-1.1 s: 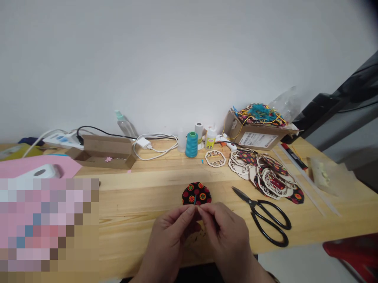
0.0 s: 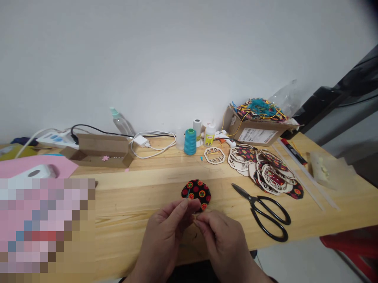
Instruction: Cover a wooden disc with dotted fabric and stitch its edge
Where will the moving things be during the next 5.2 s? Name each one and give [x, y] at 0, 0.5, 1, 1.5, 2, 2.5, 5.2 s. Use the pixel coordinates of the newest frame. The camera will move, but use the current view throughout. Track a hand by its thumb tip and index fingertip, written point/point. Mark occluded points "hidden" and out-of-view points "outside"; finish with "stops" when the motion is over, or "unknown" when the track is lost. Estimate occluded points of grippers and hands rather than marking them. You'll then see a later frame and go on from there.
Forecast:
teal thread strands: [188, 197] [192, 201] [198, 206] [200, 207] [201, 210] [206, 215] [184, 204]
left hand: [190, 200]/[195, 201] [194, 205]/[197, 202] [200, 210]/[206, 204] [204, 212]/[210, 207] [203, 214]/[209, 209] [205, 221]/[211, 227] [189, 209]/[193, 212]
right hand: [202, 221]/[195, 224] [200, 225]/[194, 226] [199, 208]/[200, 206] [203, 204]/[203, 212] [200, 212]/[196, 203] [209, 212]/[214, 214] unknown

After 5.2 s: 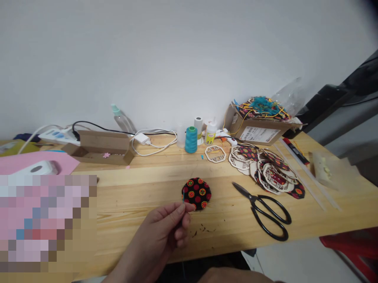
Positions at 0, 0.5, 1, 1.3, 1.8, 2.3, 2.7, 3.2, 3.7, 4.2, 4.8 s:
black scissors: [262, 208] [262, 208] [262, 208] [262, 208] [258, 205] [259, 207] [242, 227] [227, 238] [225, 235] [223, 234] [264, 216]
teal thread strands: [184, 201] [188, 202] [191, 209] [193, 207] [194, 206] [195, 206] [196, 209] [196, 215] [196, 218] [194, 218] [180, 200]
left hand: [189, 207]/[193, 209] [191, 205]/[194, 213] [197, 214]/[196, 234] [196, 208]/[199, 217] [192, 204]/[195, 211] [194, 204]/[198, 209] [196, 208]/[201, 213] [199, 217]/[207, 216] [198, 218]/[208, 217] [195, 218]/[204, 217] [171, 195]/[188, 200]

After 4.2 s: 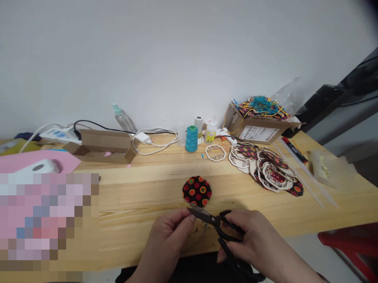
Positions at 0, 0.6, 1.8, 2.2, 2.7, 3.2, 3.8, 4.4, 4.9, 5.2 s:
black scissors: [223, 229] [263, 213] [275, 203] stops
teal thread strands: [195, 214] [181, 197] [188, 212] [195, 209] [183, 200] [177, 190] [200, 188] [195, 186] [201, 193] [203, 194]
left hand: [196, 214]/[205, 213] [173, 192]/[189, 197] [179, 201]/[197, 197] [197, 211]/[202, 205] [184, 202]/[184, 215] [181, 194]/[184, 195] [202, 194]/[203, 202] [196, 190]/[198, 197] [201, 196]/[203, 204] [200, 197]/[204, 204]
right hand: [223, 251]/[223, 244] [272, 221]/[268, 217] [189, 214]/[185, 217] [196, 209]/[197, 215] [210, 205]/[207, 208] [207, 211]/[204, 218] [211, 191]/[210, 199] [201, 197]/[198, 196] [203, 187]/[204, 192] [205, 186]/[205, 192]

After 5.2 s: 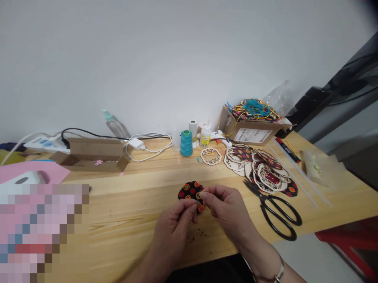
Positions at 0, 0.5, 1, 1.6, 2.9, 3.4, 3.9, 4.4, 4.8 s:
teal thread strands: [198, 202] [198, 201] [198, 203] [199, 203] [189, 184] [185, 186] [176, 172] [175, 173] [176, 195]
left hand: [196, 205]/[200, 212] [196, 205]/[199, 213] [198, 207]/[198, 223] [192, 203]/[200, 204] [193, 186]/[194, 192] [192, 185]/[192, 193] [181, 171]/[184, 177] [179, 174]/[184, 180] [178, 195]/[185, 202]
right hand: [200, 194]/[200, 200] [210, 185]/[200, 192] [197, 204]/[192, 200] [212, 192]/[211, 198] [193, 274]/[188, 281] [209, 147]/[191, 159] [204, 113]/[184, 127] [223, 73]/[195, 90] outside/[248, 13]

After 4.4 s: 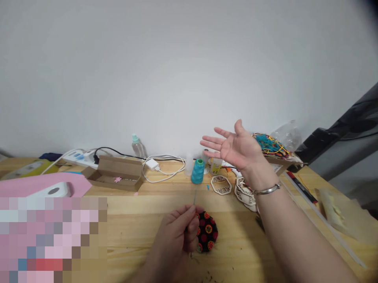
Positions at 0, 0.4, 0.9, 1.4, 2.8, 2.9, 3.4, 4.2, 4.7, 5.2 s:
black scissors: [260, 222] [260, 222] [260, 222] [260, 222] [278, 265] [270, 268] outside outside outside [296, 262]
teal thread strands: [194, 203] [194, 226] [197, 232] [208, 254] [205, 243] [204, 242] [207, 247] [209, 254] [197, 240] [193, 238]
left hand: [199, 205]/[201, 211] [197, 227]/[200, 235] [198, 236]/[203, 241] [214, 256]/[214, 279] [205, 247]/[208, 252] [205, 247]/[208, 251] [209, 252]/[213, 254] [213, 261]/[220, 264] [199, 244]/[203, 246] [184, 231]/[200, 242]
right hand: [239, 120]/[215, 128] [333, 86]/[263, 99] [245, 215]/[237, 204] [209, 250]/[208, 253] [278, 269]/[278, 254] [269, 279]/[270, 267] outside outside outside [299, 266]/[303, 270]

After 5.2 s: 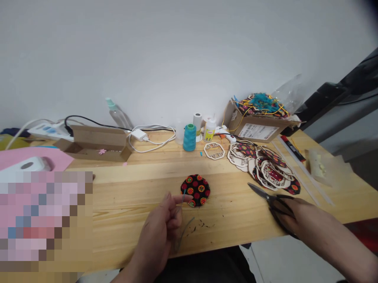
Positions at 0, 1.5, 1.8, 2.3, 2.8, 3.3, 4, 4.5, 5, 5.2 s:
teal thread strands: [182, 197] [184, 196] [182, 195] [184, 197] [183, 192] [190, 193] [188, 195] [190, 198] [197, 206] [202, 207]
left hand: [172, 192]/[189, 199] [183, 201]/[187, 205] [182, 200]/[185, 204] [185, 202]/[188, 205] [182, 196]/[191, 198] [190, 200]/[197, 196] [192, 200]/[196, 195] [190, 200]/[197, 198] [198, 211]/[205, 218] [200, 212]/[207, 217]
right hand: [279, 209]/[281, 212] [198, 198]/[196, 200] [198, 185]/[200, 192] outside/[222, 17] [218, 161]/[220, 173] [199, 211]/[193, 214] [196, 214]/[190, 216] [208, 195]/[201, 196] [197, 200]/[198, 208] [208, 193]/[206, 198]

